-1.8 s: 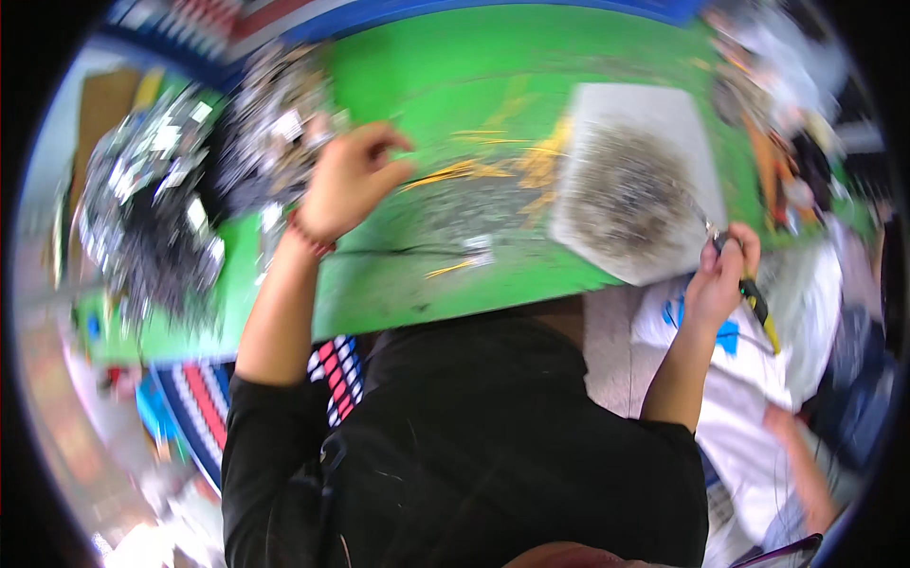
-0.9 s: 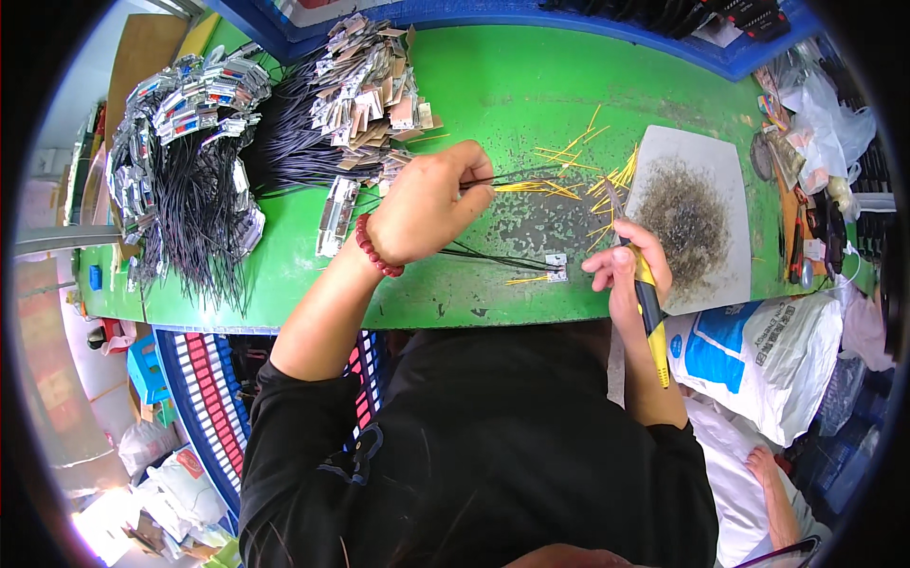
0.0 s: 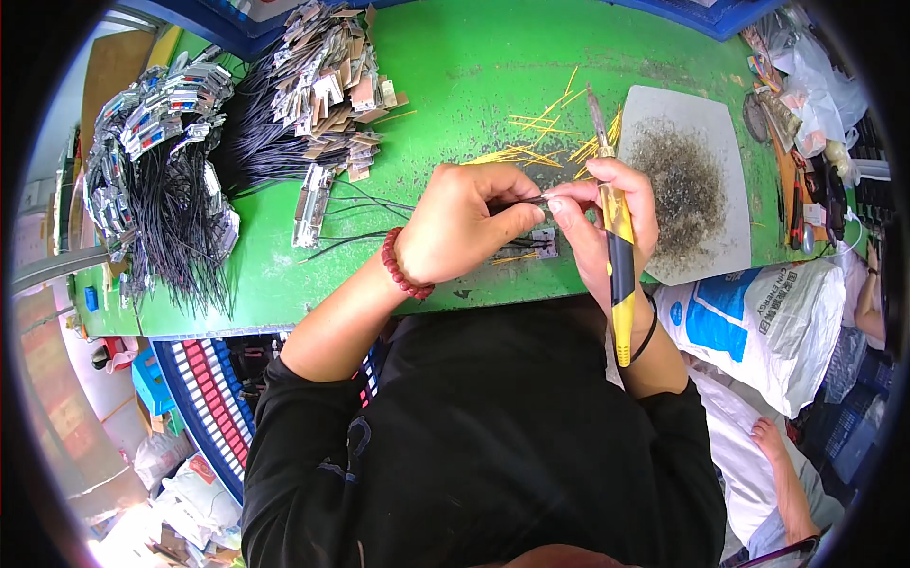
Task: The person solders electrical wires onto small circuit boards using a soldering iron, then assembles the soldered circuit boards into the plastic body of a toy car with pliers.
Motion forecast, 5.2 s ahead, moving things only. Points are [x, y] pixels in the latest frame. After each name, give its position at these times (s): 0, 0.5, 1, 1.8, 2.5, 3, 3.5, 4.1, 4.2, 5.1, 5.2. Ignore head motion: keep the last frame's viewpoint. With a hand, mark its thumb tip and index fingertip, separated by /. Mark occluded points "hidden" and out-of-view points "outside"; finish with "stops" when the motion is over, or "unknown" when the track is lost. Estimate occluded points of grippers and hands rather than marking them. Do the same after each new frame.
yellow and black soldering iron: [617, 234] [600, 253] [614, 259] [601, 247] [553, 260] [583, 270] [611, 278] [754, 294] [755, 295] [658, 309] [634, 307]
left hand: [537, 216]/[530, 205] [525, 220]/[518, 220] [521, 228]/[517, 231] [523, 236]/[520, 235] [521, 240]/[518, 237] [521, 239]/[520, 237] [519, 241]/[516, 240] [508, 243]/[504, 242] [508, 244]/[503, 241] [518, 241]/[516, 239] [516, 241]/[514, 240]
right hand: [554, 200]/[585, 164] [566, 204]/[582, 193] [564, 227]/[585, 201] [551, 227]/[566, 189] [532, 248]/[526, 220] [554, 248]/[553, 220] [573, 246]/[579, 218] [744, 259]/[748, 257] [746, 260]/[749, 260] [630, 284]/[640, 276] [600, 289]/[614, 277]

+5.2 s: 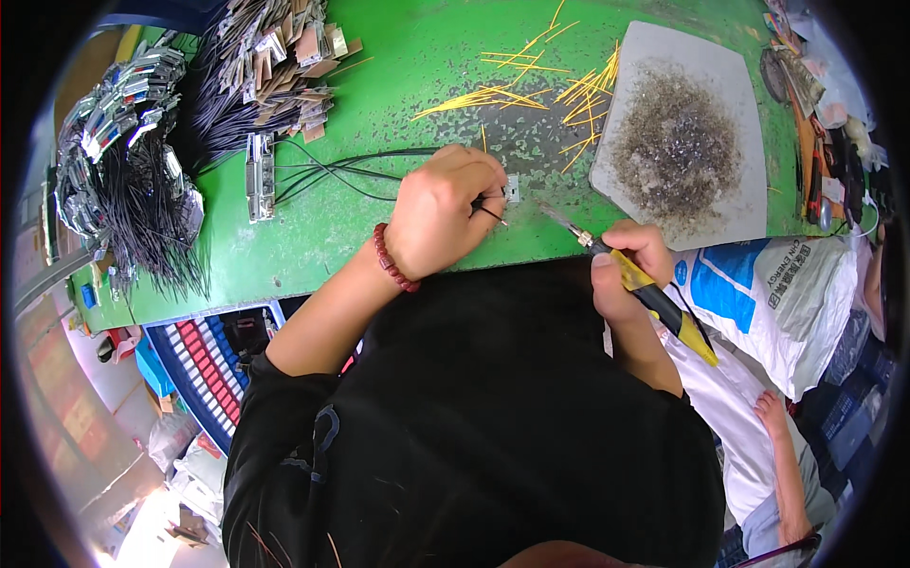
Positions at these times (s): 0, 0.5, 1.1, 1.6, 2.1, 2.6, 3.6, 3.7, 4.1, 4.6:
yellow and black soldering iron: [634, 278] [616, 272] [620, 272] [621, 273] [620, 267] [628, 264] [570, 225] [552, 226] [578, 230] [579, 225]
right hand: [594, 254]/[611, 240] [569, 255]/[587, 238] [577, 254]/[593, 237] [575, 249]/[589, 236] [574, 244]/[589, 232] [586, 243]/[602, 224] [532, 191]/[531, 166] [517, 200]/[513, 171] [532, 207]/[537, 171] [537, 192]/[543, 162]

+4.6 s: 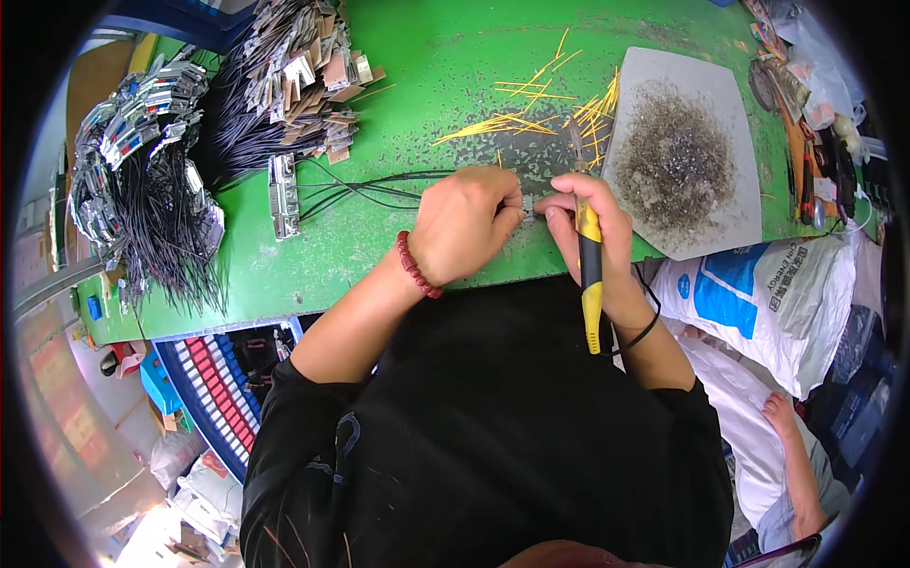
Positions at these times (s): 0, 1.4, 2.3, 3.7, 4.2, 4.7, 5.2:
yellow and black soldering iron: [589, 239] [639, 268] [631, 275] [625, 270] [635, 267] [624, 226] [633, 256]
left hand: [513, 212]/[507, 203] [507, 207]/[502, 210] [508, 209]/[506, 208] [505, 212]/[500, 210] [508, 203]/[502, 205] [506, 184]/[498, 179] [507, 203]/[499, 204]
right hand: [548, 210]/[554, 182] [605, 246]/[606, 221] [589, 258]/[607, 242] [583, 258]/[599, 243] [587, 241]/[599, 232] [579, 198]/[588, 196] [591, 223]/[599, 225]

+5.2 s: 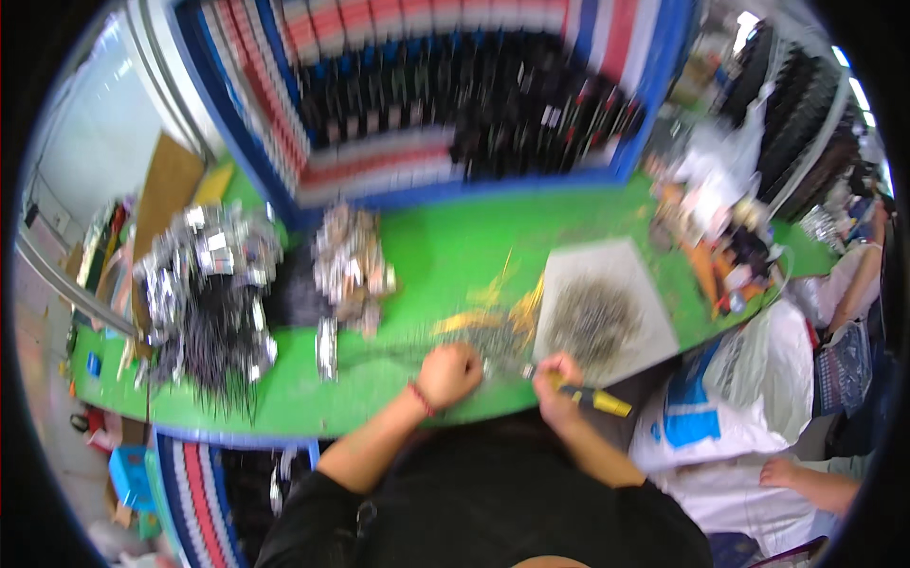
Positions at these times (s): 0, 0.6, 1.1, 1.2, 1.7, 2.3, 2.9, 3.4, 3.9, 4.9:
yellow and black soldering iron: [569, 389] [559, 389] [558, 385] [557, 389] [552, 391] [562, 384] [556, 375] [600, 366] [614, 374] [609, 370]
silver light strip with black wires: [327, 349] [349, 344] [349, 342] [349, 342] [349, 341] [350, 340] [350, 342] [336, 341] stops
black plastic toy car body: [491, 99] [491, 99] [491, 99] [491, 99] [491, 99] [491, 99] [491, 99] [491, 99] [491, 99] [523, 73]
left hand: [476, 367]/[472, 369] [478, 374]/[472, 372] [478, 369]/[473, 364] [478, 368]/[473, 365] [479, 367]/[474, 364] [479, 365]/[474, 362] [478, 368]/[473, 365] [477, 382]/[474, 372] [513, 170]/[505, 167] [505, 102]/[499, 100]
right hand: [534, 372]/[540, 373] [541, 386]/[552, 373] [539, 386]/[549, 373] [536, 390]/[547, 377] [531, 393]/[542, 378] [543, 385]/[554, 371] [531, 378]/[547, 355] [576, 347]/[576, 338] [596, 348]/[602, 339] [593, 343]/[598, 330]

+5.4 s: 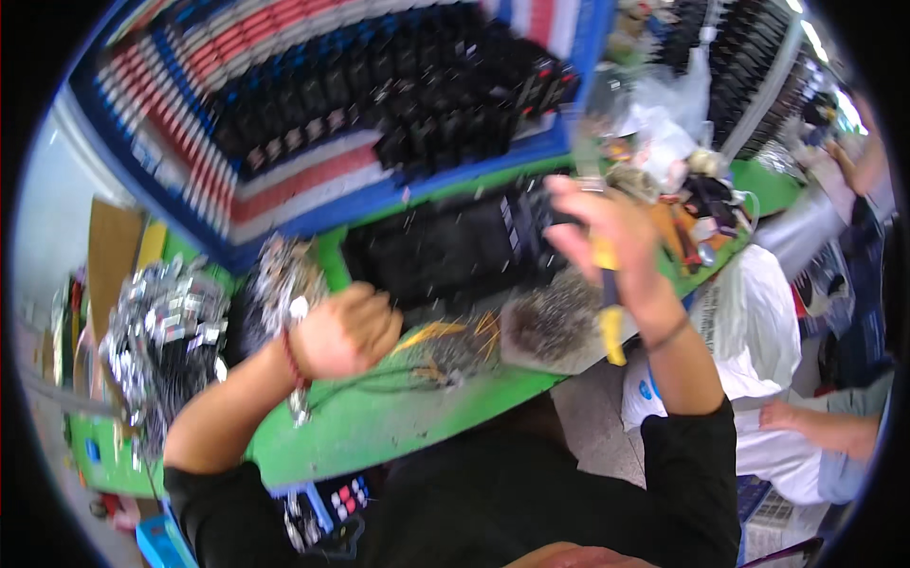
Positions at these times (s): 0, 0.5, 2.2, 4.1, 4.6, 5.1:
yellow and black soldering iron: [606, 267] [488, 312] [493, 376] [507, 381] stops
black plastic toy car body: [458, 244] [451, 319] [385, 340] stops
left hand: [375, 339]/[389, 316] [413, 329]/[408, 282] [448, 373]/[444, 368] [445, 375]/[442, 375] stops
right hand: [556, 227]/[560, 203] [478, 298]/[491, 291] [480, 357]/[468, 345] [471, 374]/[474, 354] stops

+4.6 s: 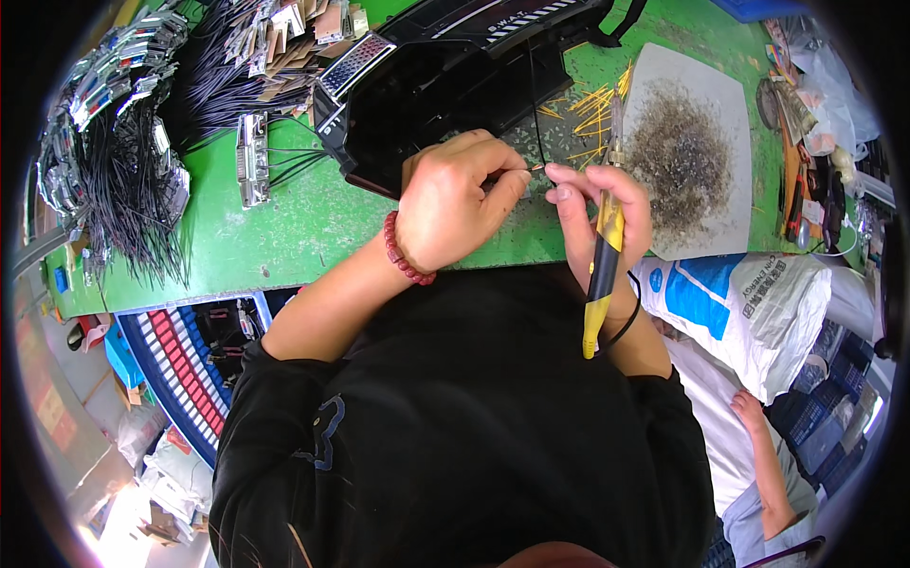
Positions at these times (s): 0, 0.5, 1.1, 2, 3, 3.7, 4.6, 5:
yellow and black soldering iron: [609, 231] [607, 233] [610, 235] [612, 218] [556, 213] [555, 214] [735, 269] [747, 284]
left hand: [516, 172]/[513, 168] [521, 174]/[513, 173] [521, 172]/[513, 171] [519, 168]/[511, 169] [504, 180]/[503, 176] [500, 177]/[501, 172] [491, 181]/[484, 179] [492, 179]/[485, 180]
right hand: [557, 189]/[582, 166] [555, 189]/[580, 166] [562, 194]/[585, 168] [559, 176]/[583, 142] [532, 197]/[527, 163] [531, 200]/[530, 161] [753, 256]/[732, 217] [742, 252]/[749, 250]

